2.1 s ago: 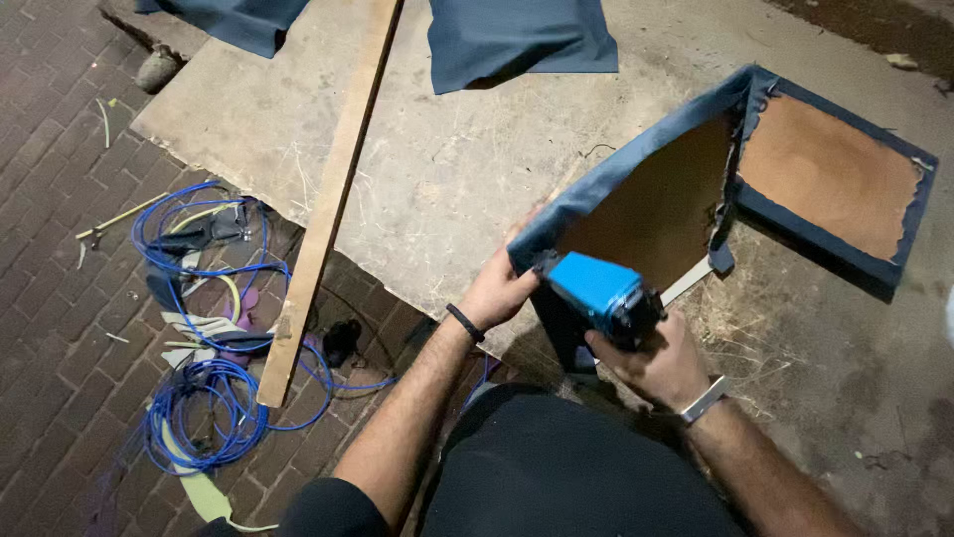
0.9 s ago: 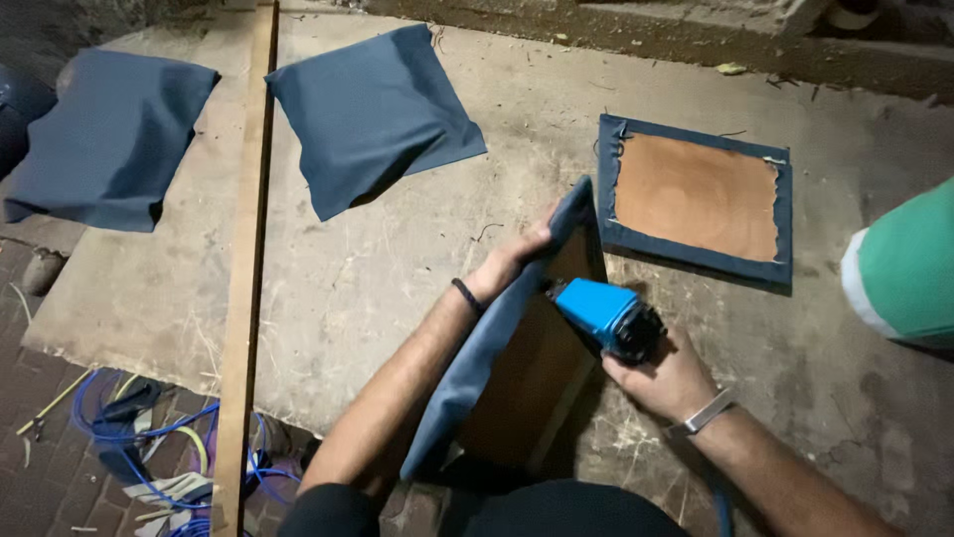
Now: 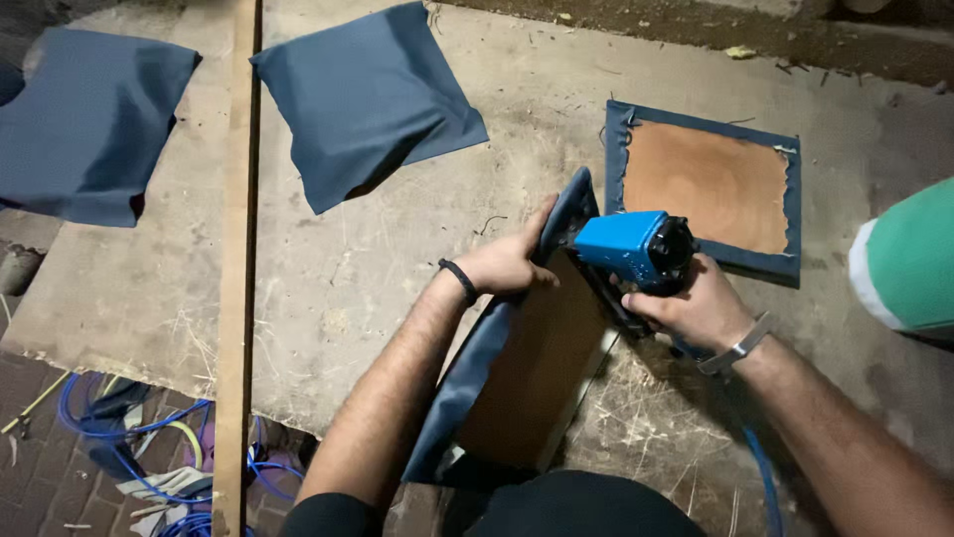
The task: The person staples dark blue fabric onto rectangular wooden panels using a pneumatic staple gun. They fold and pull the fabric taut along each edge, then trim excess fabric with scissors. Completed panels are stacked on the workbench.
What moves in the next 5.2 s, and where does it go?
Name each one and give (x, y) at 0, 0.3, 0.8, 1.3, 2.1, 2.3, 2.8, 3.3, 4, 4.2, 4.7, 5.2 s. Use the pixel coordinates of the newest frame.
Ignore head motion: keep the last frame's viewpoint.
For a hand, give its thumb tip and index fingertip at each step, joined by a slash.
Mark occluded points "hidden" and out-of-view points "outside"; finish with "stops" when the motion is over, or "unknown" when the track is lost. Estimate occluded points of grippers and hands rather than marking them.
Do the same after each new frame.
blue pneumatic staple gun: (629, 254) (607, 293) (596, 313) (587, 290) (548, 390) (558, 363) (544, 357) (523, 396) (566, 360) (692, 364) (733, 389) (733, 389)
wooden panel wrapped in blue fabric: (519, 351) (513, 333) (523, 344) (517, 343) (523, 326) (523, 322) (524, 315) (518, 326) (495, 327) (514, 348) (530, 368) (538, 371)
left hand: (558, 283)/(553, 193) (486, 279)/(526, 245) (512, 315)/(512, 243) (512, 327)/(510, 242) (462, 365)/(459, 294) (464, 375)/(461, 295) (468, 389)/(462, 294) (391, 355)/(449, 317) (367, 338)/(429, 314) (408, 384)/(429, 360) (459, 424)/(456, 411) (321, 419)/(319, 394)
right hand: (632, 304)/(636, 278) (610, 356)/(621, 304) (606, 361)/(606, 326) (594, 344)/(625, 296) (558, 437)/(567, 419) (570, 412)/(581, 395) (551, 401)/(559, 369) (535, 435)/(554, 423) (578, 411)/(591, 389) (683, 395)/(706, 353) (597, 390)/(619, 370) (602, 307)/(559, 295)

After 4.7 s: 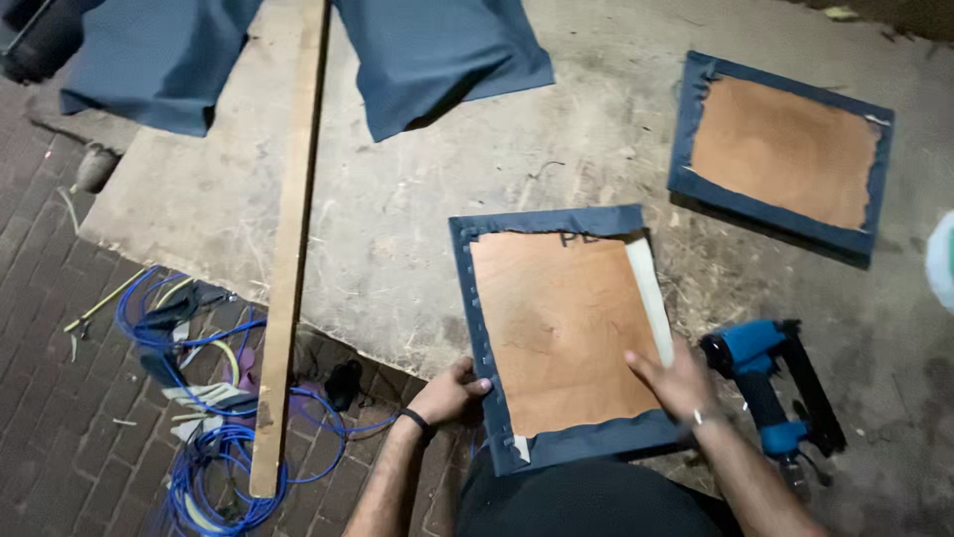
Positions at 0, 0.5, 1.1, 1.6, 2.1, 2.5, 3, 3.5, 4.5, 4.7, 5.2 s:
blue pneumatic staple gun: (766, 382) (766, 382) (766, 382) (766, 382) (766, 382) (766, 382) (749, 356) (629, 160) (637, 226) (629, 244) (648, 213)
wooden panel wrapped in blue fabric: (563, 334) (575, 321) (581, 316) (561, 296) (548, 305) (544, 315) (540, 306) (540, 307) (553, 296) stops
left hand: (489, 381)/(486, 369) (361, 360)/(360, 337) (605, 152)/(632, 149) (594, 144)/(630, 150) (572, 153)/(580, 151) (566, 188)/(558, 153) (560, 181)/(558, 141) (558, 184)/(557, 135) (541, 190)/(559, 169) (545, 176)/(562, 161) (567, 220)/(555, 153)
right hand: (630, 360)/(654, 344) (653, 265)/(610, 250) (661, 230)/(673, 187) (617, 173)/(619, 167) (586, 199)/(589, 190) (683, 337)/(718, 313) (735, 391)/(782, 353) (620, 200)/(631, 180) (632, 276)/(631, 249) (627, 281)/(632, 260) (644, 263)/(659, 233)

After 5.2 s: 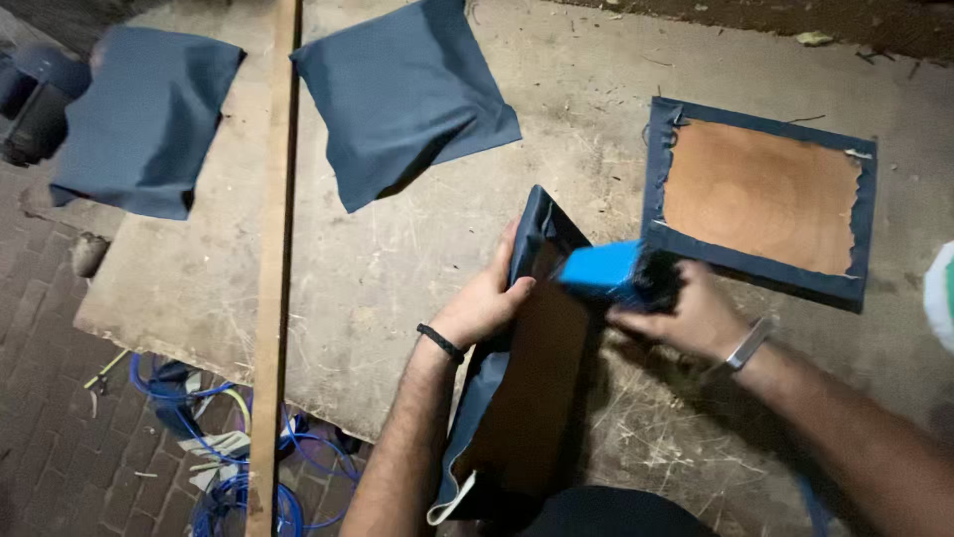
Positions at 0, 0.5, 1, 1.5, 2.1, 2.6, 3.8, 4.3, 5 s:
blue pneumatic staple gun: (614, 276) (595, 267) (580, 395) (615, 359) (644, 383) (892, 457) outside outside outside
wooden panel wrapped in blue fabric: (522, 365) (523, 361) (534, 341) (534, 360) (532, 344) stops
left hand: (529, 287)/(515, 215) (536, 295)/(518, 210) (472, 319)/(506, 272) (520, 359)/(514, 272) (506, 335)/(497, 260) (747, 445)/(734, 344) (910, 448)/(874, 412) (856, 472)/(823, 444) (819, 476)/(798, 447)
right hand: (614, 326)/(632, 290) (605, 302)/(610, 257) (598, 397)/(614, 391) (611, 341)/(624, 284) (620, 357)/(623, 330) (794, 409)/(776, 412) outside/(933, 417) outside outside

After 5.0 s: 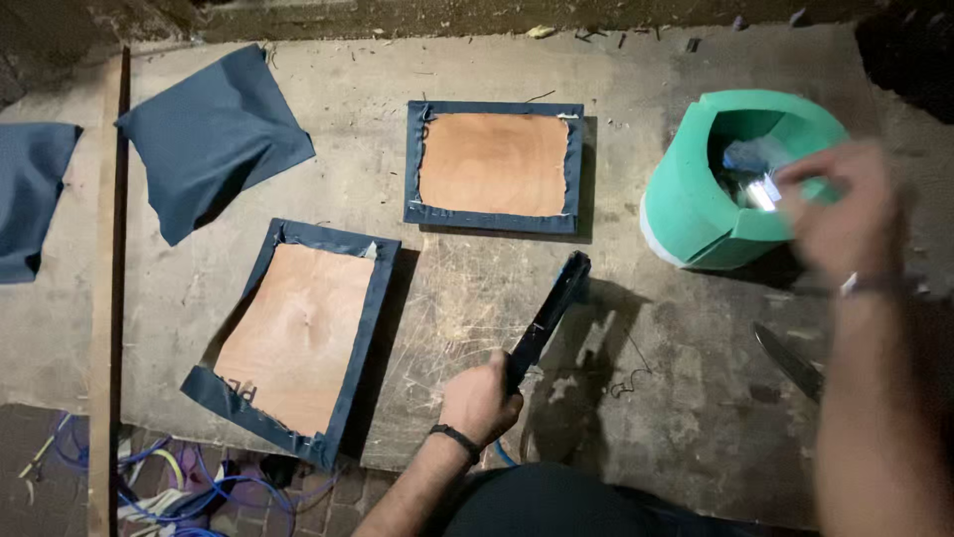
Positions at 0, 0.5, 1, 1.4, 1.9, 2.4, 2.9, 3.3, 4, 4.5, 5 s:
blue pneumatic staple gun: (547, 321) (524, 367) (457, 344) (342, 293) (271, 321) (370, 336) (344, 374) outside outside outside hidden
wooden panel wrapped in blue fabric: (298, 337) (298, 337) (298, 337) (298, 337) (298, 337) (320, 341) (286, 321) (258, 337) (240, 346) (215, 339) (215, 341)
left hand: (512, 393)/(496, 373) (502, 401)/(491, 383) (463, 406)/(453, 374) (359, 365)/(386, 351) (350, 322)/(384, 350) (264, 375)/(247, 369) (231, 352)/(237, 342) (245, 347)/(243, 319) (237, 356)/(233, 329) (234, 349)/(225, 336) (241, 351)/(224, 337)
right hand: (784, 197)/(789, 188) (564, 314)/(535, 280) (537, 306)/(542, 283) (468, 267)/(463, 267) (372, 320)/(380, 326) (447, 349)/(471, 311) (432, 366)/(435, 330) (198, 336)/(159, 320) (184, 353)/(157, 345) (186, 382)/(160, 382) (165, 386)/(157, 387)

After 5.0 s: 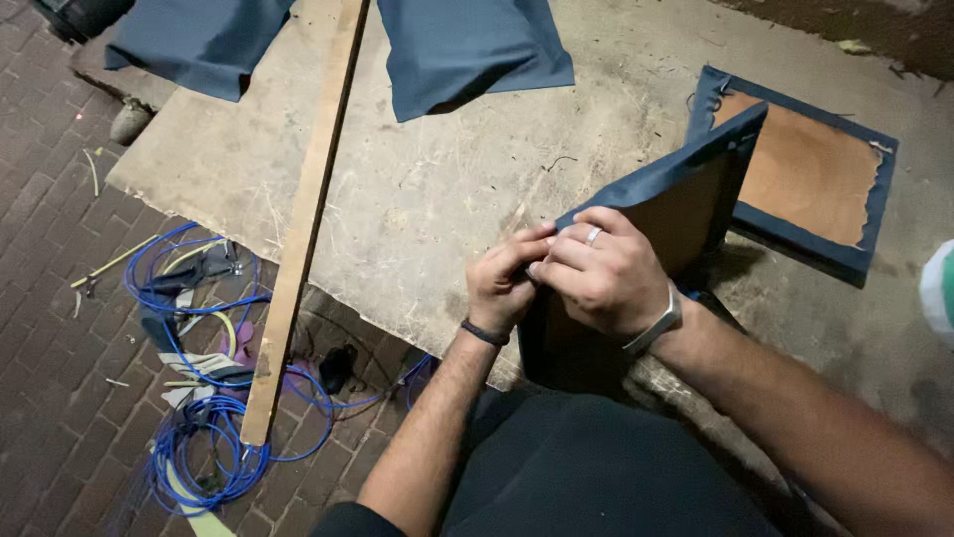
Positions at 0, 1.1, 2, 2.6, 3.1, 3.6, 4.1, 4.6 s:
blue pneumatic staple gun: hidden (699, 331) (619, 313) (624, 322) (706, 282) (692, 292) (753, 215) (743, 228)
wooden panel wrapped in blue fabric: (644, 246) (637, 249) (628, 242) (626, 244) (617, 264) (631, 261) (621, 263) (616, 271)
left hand: (546, 259)/(549, 239) (556, 273)/(556, 218) (543, 290)/(550, 219) (539, 306)/(547, 228) (584, 169)/(642, 178) (632, 239)/(646, 180) (624, 248)/(651, 180) (620, 250)/(646, 180)
right hand: (549, 270)/(539, 268) (697, 375)/(731, 324) (607, 364)/(622, 355) (614, 379)/(627, 373) (684, 343)/(694, 308) (674, 342)/(680, 316) (727, 281)/(743, 251) (712, 290)/(711, 263)

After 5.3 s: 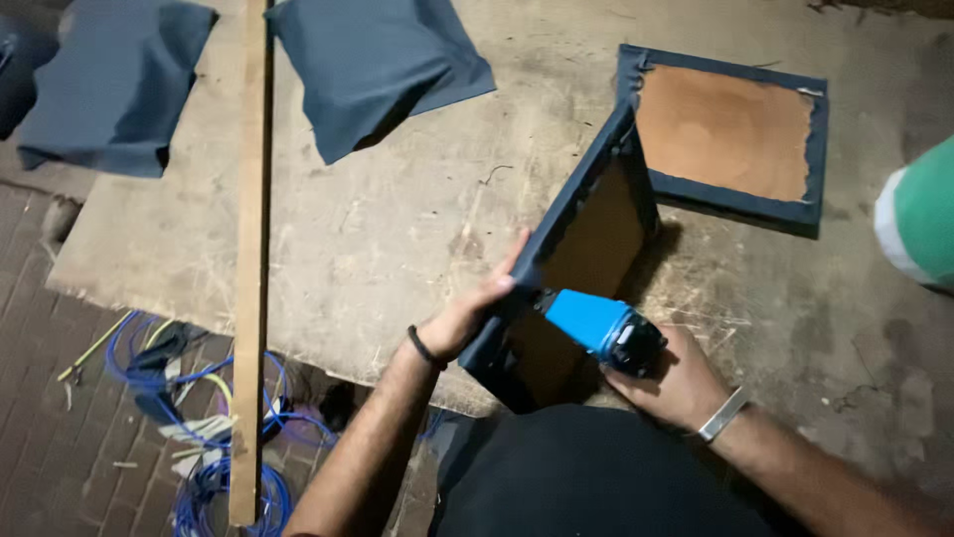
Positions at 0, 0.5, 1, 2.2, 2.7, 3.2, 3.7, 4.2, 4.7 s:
blue pneumatic staple gun: (602, 331) (627, 259) (606, 280) (689, 299) (723, 348) (725, 376) (725, 376) hidden hidden
wooden panel wrapped in blue fabric: (574, 261) (565, 260) (568, 259) (569, 258) (598, 239) (721, 170) (699, 126) stops
panel loosely draped in blue fabric: (379, 63) (379, 63) (379, 63) (379, 63) (379, 63) (379, 63) (379, 63) (380, 35) (440, 110)
left hand: (509, 284)/(529, 236) (518, 299)/(520, 227) (517, 311)/(525, 224) (460, 303)/(478, 289) (500, 316)/(500, 269) (558, 223)/(619, 200) (404, 172)/(385, 150) (376, 130)/(328, 121) (386, 172)/(400, 188)
right hand: (613, 373)/(627, 360) (621, 327)/(637, 290) (592, 347)/(603, 304) (679, 352)/(695, 328) (773, 321)/(742, 314) (862, 213)/(848, 187) (658, 253)/(655, 245) (449, 111)/(468, 57) (531, 122)/(513, 147)

